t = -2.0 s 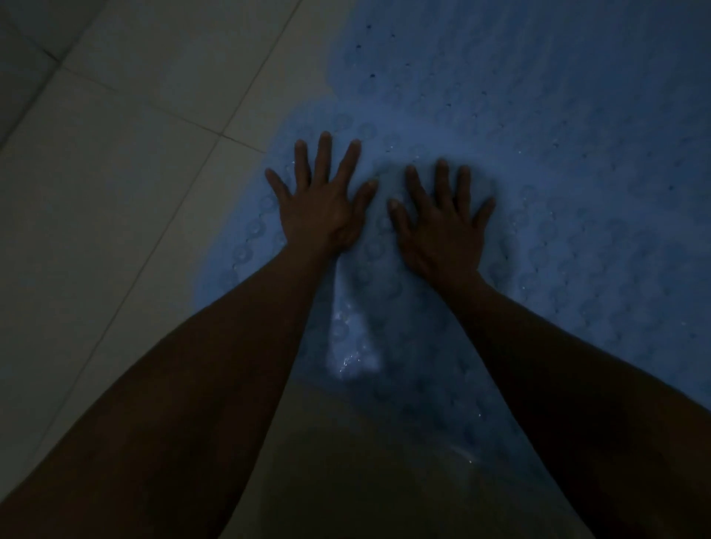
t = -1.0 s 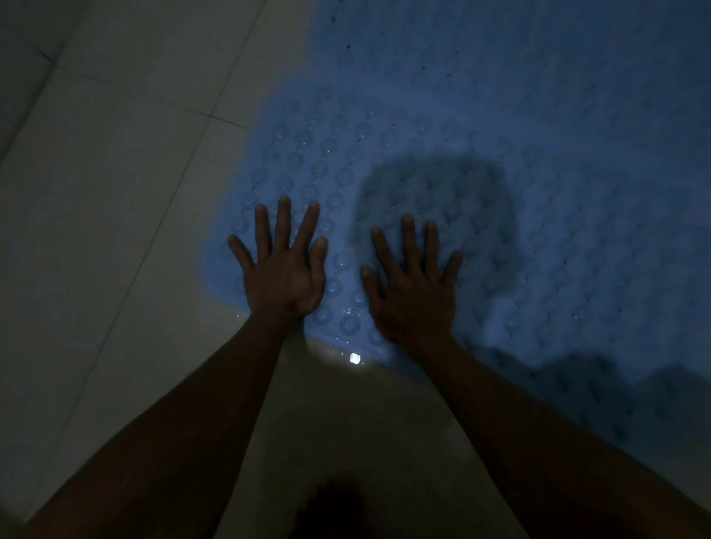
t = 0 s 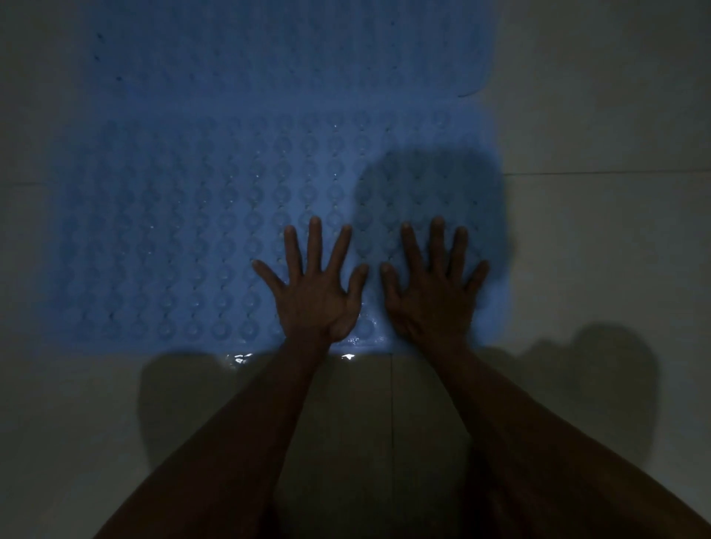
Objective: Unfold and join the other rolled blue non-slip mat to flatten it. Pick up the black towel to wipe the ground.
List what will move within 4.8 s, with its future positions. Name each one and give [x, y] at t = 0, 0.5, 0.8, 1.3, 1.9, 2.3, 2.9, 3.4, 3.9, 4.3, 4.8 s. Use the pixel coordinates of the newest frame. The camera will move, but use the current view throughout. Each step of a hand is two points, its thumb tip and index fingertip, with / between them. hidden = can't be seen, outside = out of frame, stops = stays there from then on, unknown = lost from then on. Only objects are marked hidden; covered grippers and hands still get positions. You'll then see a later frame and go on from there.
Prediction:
left hand: [361, 266]/[341, 226] [362, 263]/[344, 223] [346, 193]/[320, 158] [344, 152]/[328, 113] [341, 154]/[330, 120] [341, 153]/[330, 122] [338, 163]/[329, 132] [309, 197]/[294, 163] unknown
right hand: [389, 268]/[416, 226] [391, 262]/[411, 225] [393, 177]/[418, 141] [381, 149]/[400, 109] [383, 150]/[398, 112] [383, 150]/[397, 114] [382, 155]/[396, 121] [373, 185]/[391, 146] unknown

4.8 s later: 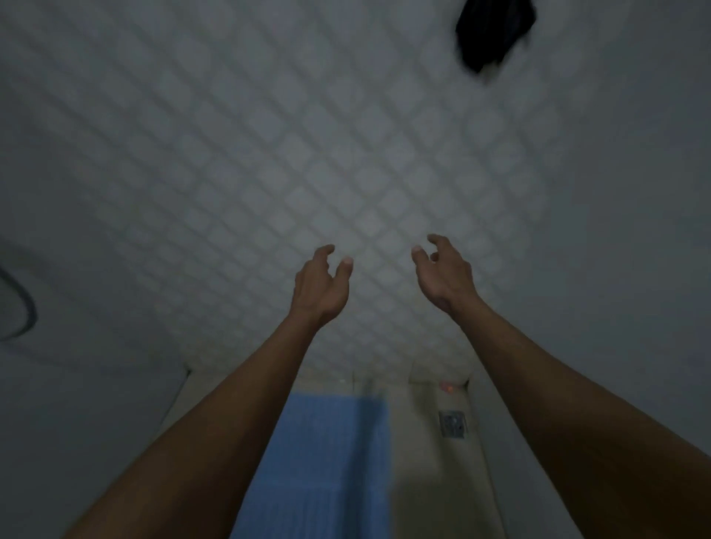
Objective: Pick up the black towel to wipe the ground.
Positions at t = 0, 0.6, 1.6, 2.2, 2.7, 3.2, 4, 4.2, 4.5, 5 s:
black striped towel: [492, 28] [492, 28] [504, 6] outside [484, 54] [463, 223] [422, 394] [409, 407] [408, 424] [402, 416]
left hand: [348, 258]/[332, 247] [464, 148]/[451, 143] outside outside [465, 27]/[455, 29] [461, 197]/[454, 194] [414, 377]/[410, 375] [401, 390]/[398, 387] [401, 410]/[398, 407] [399, 405]/[396, 402]
right hand: [416, 244]/[429, 235] [557, 136]/[578, 133] outside outside [509, 30]/[511, 35] [473, 207]/[471, 202] [429, 377]/[430, 373] [418, 391]/[419, 386] [415, 412]/[417, 404] [409, 408]/[409, 403]

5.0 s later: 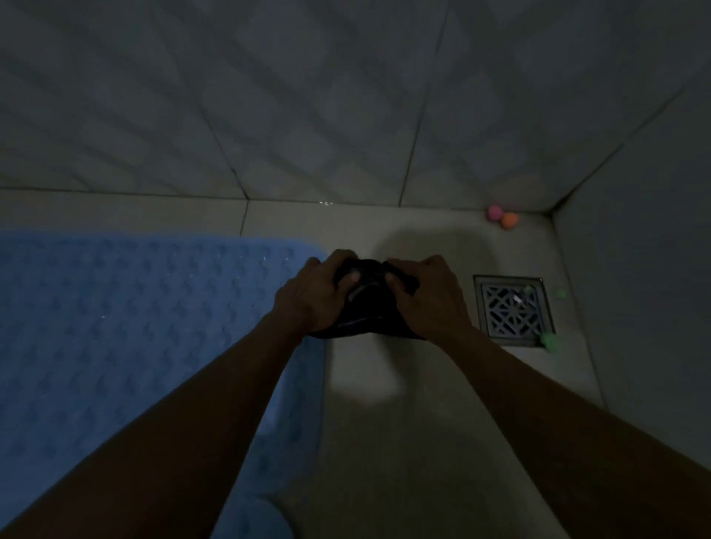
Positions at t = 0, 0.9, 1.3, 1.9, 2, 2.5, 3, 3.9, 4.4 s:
black striped towel: [368, 299] [377, 237] [376, 237] [375, 239] [374, 245] [369, 283] [365, 317] [367, 404] [369, 484]
left hand: [356, 270]/[353, 259] [367, 224]/[361, 196] [361, 226]/[353, 199] [366, 227]/[349, 202] [366, 234]/[348, 207] [358, 275]/[341, 244] [356, 307]/[343, 274] [357, 411]/[339, 377] [357, 477]/[334, 421]
right hand: [389, 277]/[391, 262] [398, 220]/[403, 202] [391, 231]/[400, 207] [384, 235]/[401, 206] [384, 242]/[401, 212] [380, 281]/[397, 246] [378, 316]/[399, 280] [379, 410]/[403, 364] [381, 485]/[402, 423]

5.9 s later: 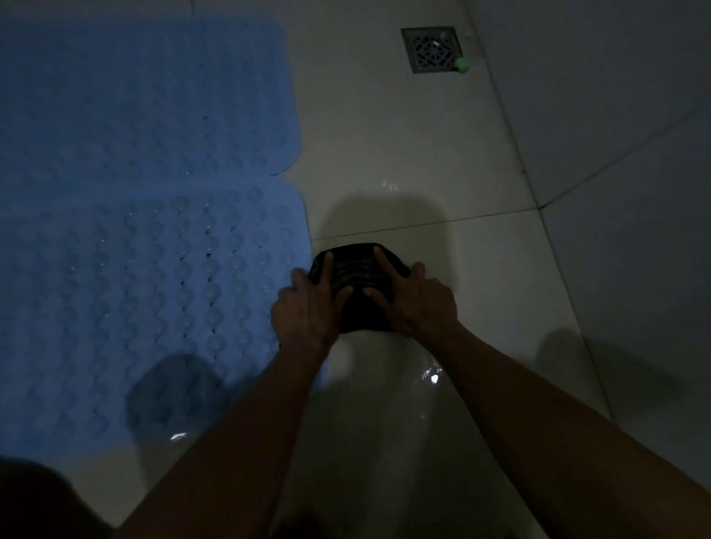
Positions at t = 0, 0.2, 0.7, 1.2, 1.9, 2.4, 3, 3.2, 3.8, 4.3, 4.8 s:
black striped towel: [357, 287] [362, 301] [379, 356] [374, 385] [354, 466] [288, 479] [205, 486] [175, 499] [87, 535] outside outside
left hand: [348, 286]/[323, 250] [353, 301]/[326, 264] [368, 360]/[336, 324] [361, 392]/[333, 359] [342, 475]/[298, 444] [280, 495]/[232, 473] [192, 508]/[145, 499] [156, 521]/[104, 511] outside outside outside
right hand: [369, 288]/[383, 245] [373, 302]/[386, 258] [389, 354]/[395, 306] [389, 382]/[399, 335] [365, 458]/[363, 406] [297, 470]/[283, 419] [210, 481]/[198, 426] [177, 492]/[173, 431] [85, 515]/[51, 469] outside outside

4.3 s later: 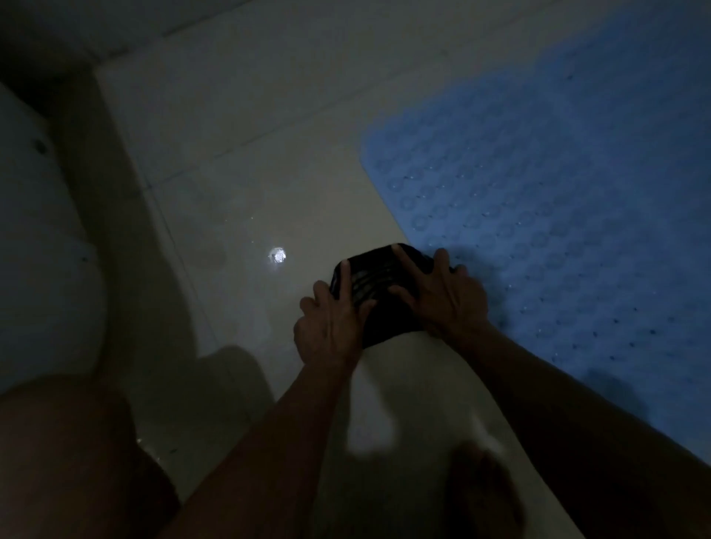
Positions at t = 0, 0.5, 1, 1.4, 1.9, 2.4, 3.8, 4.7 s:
black striped towel: [380, 293] [367, 267] [342, 233] [325, 194] [320, 162] [340, 114] [470, 46] [507, 23]
left hand: [371, 297]/[339, 260] [358, 268]/[320, 240] [332, 234]/[297, 205] [316, 192]/[288, 161] [310, 157]/[288, 127] [334, 106]/[320, 73] [471, 32]/[477, 4] [506, 14]/outside
right hand: [393, 282]/[402, 239] [378, 254]/[379, 212] [352, 223]/[356, 182] [339, 183]/[348, 145] [334, 154]/[347, 120] [355, 104]/[376, 81] [481, 52]/[507, 52] [520, 23]/[557, 13]

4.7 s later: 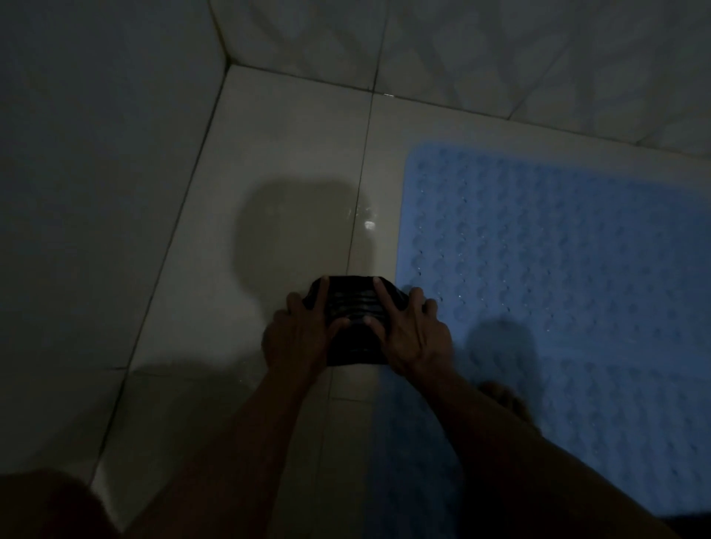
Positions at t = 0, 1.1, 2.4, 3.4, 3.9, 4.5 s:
black striped towel: [354, 319] [372, 220] [382, 129] [479, 137] [523, 144] [569, 153]
left hand: [348, 316]/[320, 274] [361, 232]/[346, 181] [376, 120]/[360, 90] [474, 129]/[455, 101] [521, 137]/[502, 108] [568, 146]/[547, 119]
right hand: [368, 312]/[383, 271] [387, 214]/[399, 183] [396, 129]/[411, 106] [497, 130]/[506, 109] [541, 138]/[550, 119] [586, 149]/[591, 129]

